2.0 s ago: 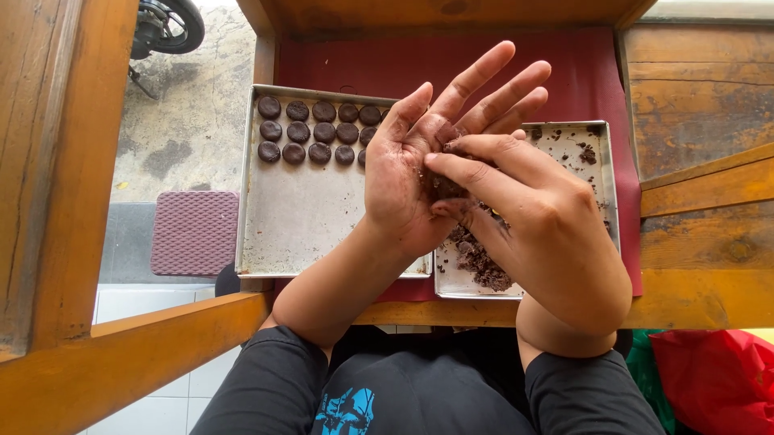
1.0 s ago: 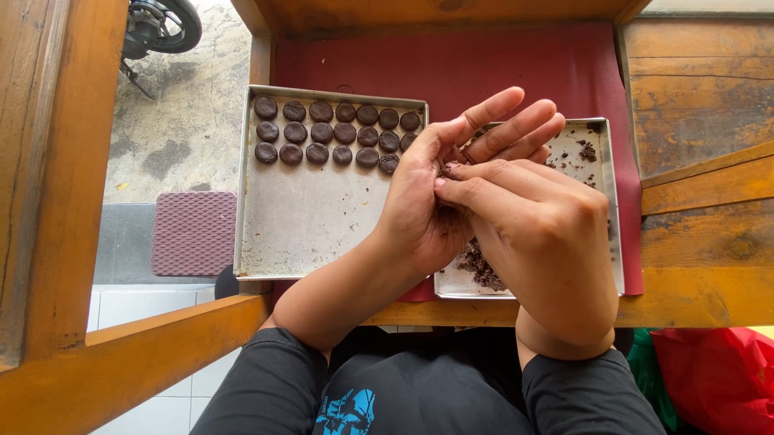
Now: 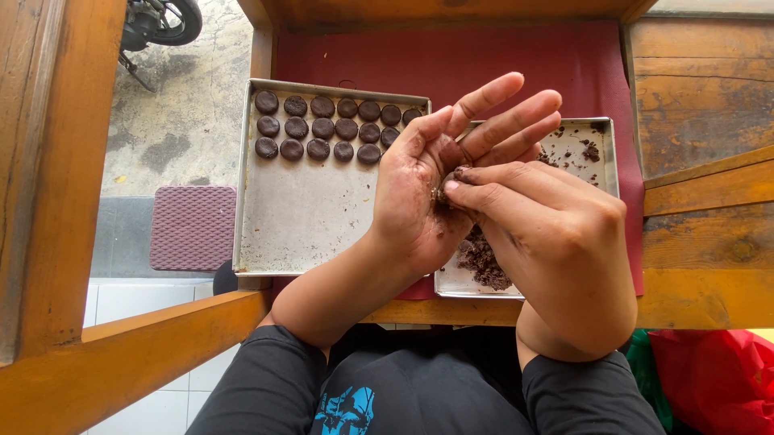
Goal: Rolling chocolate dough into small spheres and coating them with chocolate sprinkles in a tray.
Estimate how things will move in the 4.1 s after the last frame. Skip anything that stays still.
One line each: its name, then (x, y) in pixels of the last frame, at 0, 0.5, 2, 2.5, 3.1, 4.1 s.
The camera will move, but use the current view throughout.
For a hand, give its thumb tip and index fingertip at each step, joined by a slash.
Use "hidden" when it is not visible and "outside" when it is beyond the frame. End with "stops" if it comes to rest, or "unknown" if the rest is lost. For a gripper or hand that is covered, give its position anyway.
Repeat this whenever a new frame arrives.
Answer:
left hand: (457, 118)/(520, 84) (451, 114)/(525, 83) (424, 87)/(528, 56) (394, 78)/(496, 42) (426, 91)/(529, 62) (436, 94)/(528, 65)
right hand: (464, 185)/(453, 193) (485, 193)/(462, 197) (479, 210)/(432, 146) (483, 261)/(420, 219) (459, 283)/(403, 228) (467, 296)/(405, 250)

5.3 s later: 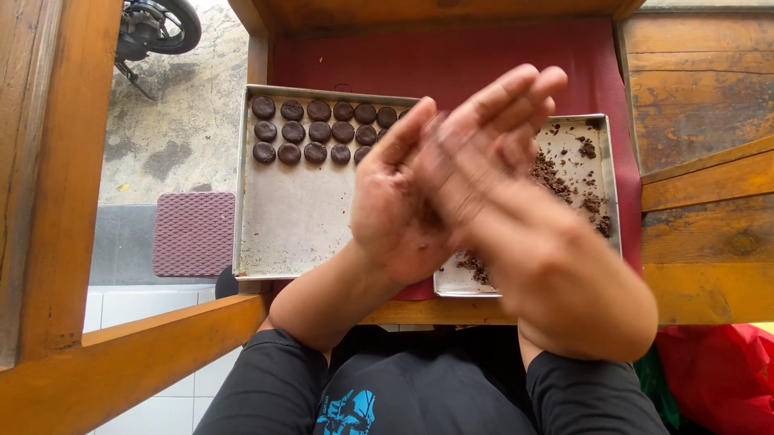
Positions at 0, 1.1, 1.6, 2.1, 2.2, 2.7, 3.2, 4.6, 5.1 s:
chocolate dough ball: hidden (433, 204) (455, 165) (447, 163) (446, 163) (446, 163) (447, 164) (447, 185) (445, 180)
left hand: (430, 99)/(530, 72) (435, 98)/(526, 73) (431, 101)/(527, 77) (419, 92)/(517, 63) (423, 96)/(522, 64) (446, 106)/(539, 85) (422, 98)/(518, 65) (443, 106)/(543, 88) (443, 107)/(540, 84)
right hand: (492, 217)/(429, 163) (470, 299)/(405, 247) (497, 197)/(461, 138) (466, 296)/(421, 237) (477, 221)/(459, 139) (454, 291)/(402, 223) (492, 212)/(460, 142) (513, 210)/(455, 157) (458, 307)/(403, 247)

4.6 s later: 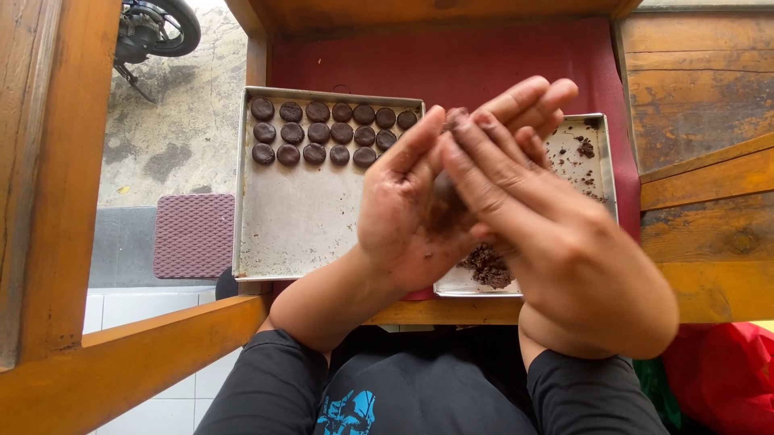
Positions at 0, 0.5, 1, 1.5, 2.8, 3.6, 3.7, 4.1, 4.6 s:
chocolate dough ball: (445, 185) (443, 180) (441, 175) hidden hidden hidden (431, 199) hidden hidden
left hand: (441, 106)/(539, 88) (440, 108)/(537, 83) (416, 94)/(517, 65) (434, 104)/(534, 81) (441, 108)/(544, 86) (443, 103)/(542, 83) (416, 93)/(517, 64) (418, 92)/(519, 66) (447, 106)/(551, 86)
right hand: (511, 209)/(452, 157) (456, 307)/(401, 247) (488, 228)/(450, 164) (460, 277)/(401, 220) (472, 247)/(417, 197) (452, 306)/(399, 245) (513, 264)/(433, 228) (512, 225)/(442, 188) (476, 224)/(405, 183)

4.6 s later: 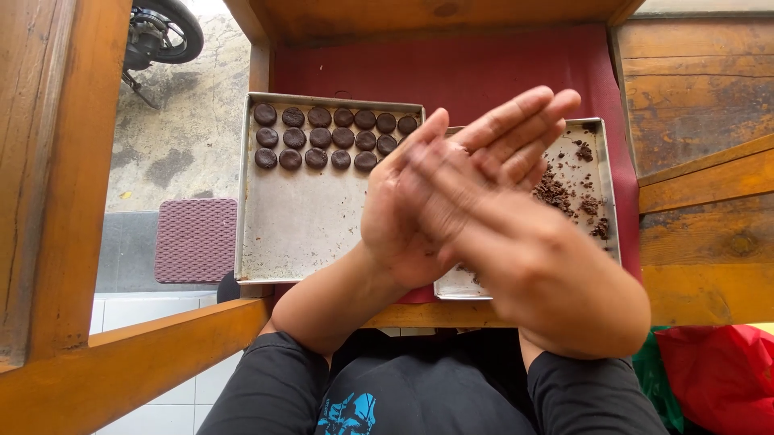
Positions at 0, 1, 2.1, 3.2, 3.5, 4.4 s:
left hand: (445, 111)/(546, 92) (421, 100)/(521, 74) (439, 108)/(538, 90) (425, 102)/(520, 77) (423, 104)/(522, 81) (407, 98)/(506, 69)
right hand: (474, 226)/(405, 186) (482, 223)/(436, 169) (498, 210)/(444, 158) (446, 280)/(393, 235) (480, 224)/(415, 178) (488, 257)/(431, 217)

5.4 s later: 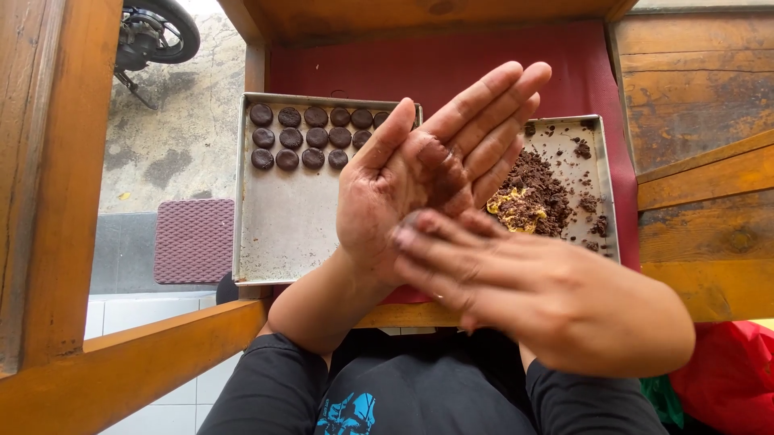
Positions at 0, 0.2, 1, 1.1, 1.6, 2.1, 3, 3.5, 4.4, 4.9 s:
chocolate dough ball: (414, 224) (413, 221) (411, 210) (426, 182) (417, 198) (408, 213) (412, 185) hidden hidden hidden
left hand: (411, 100)/(511, 71) (421, 103)/(519, 77) (408, 98)/(509, 68) (410, 100)/(512, 70) (416, 103)/(517, 75) (404, 100)/(508, 67) (425, 109)/(530, 85) (436, 108)/(536, 91) (400, 100)/(504, 67) (421, 106)/(523, 79)
right hand: (465, 317)/(405, 268) (444, 241)/(382, 203) (472, 288)/(410, 244) (502, 226)/(435, 182) (439, 293)/(390, 233) (480, 282)/(411, 248) (476, 218)/(422, 166) (443, 304)/(391, 247) (473, 256)/(424, 205) (444, 243)/(381, 202)

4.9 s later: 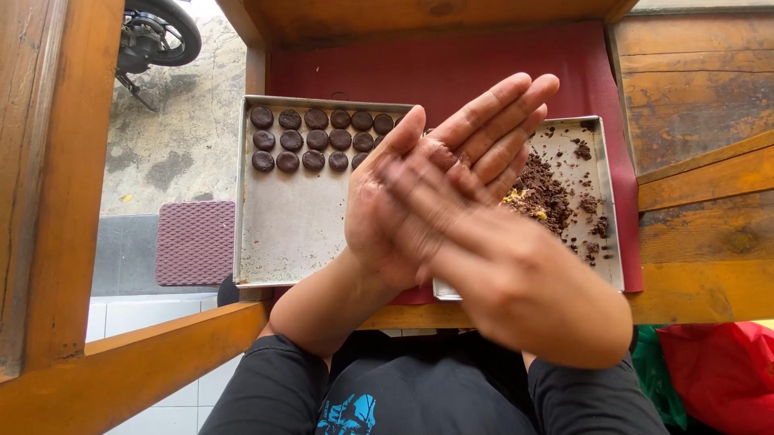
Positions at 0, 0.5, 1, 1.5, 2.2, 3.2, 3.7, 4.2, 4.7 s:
chocolate dough ball: hidden (399, 241) (412, 201) (413, 196) (415, 188) (395, 214) (408, 190) (412, 183) (416, 177)
left hand: (420, 108)/(521, 81) (414, 108)/(512, 76) (413, 107)/(515, 80) (415, 108)/(520, 82) (413, 109)/(517, 79) (418, 109)/(520, 80) (414, 111)/(521, 82) (434, 120)/(537, 92) (411, 94)/(496, 63)
right hand: (444, 245)/(380, 204) (463, 326)/(387, 294) (486, 260)/(417, 234) (452, 241)/(398, 195) (461, 257)/(423, 195) (446, 310)/(391, 259) (459, 251)/(421, 192) (455, 245)/(390, 208) (473, 220)/(443, 156)

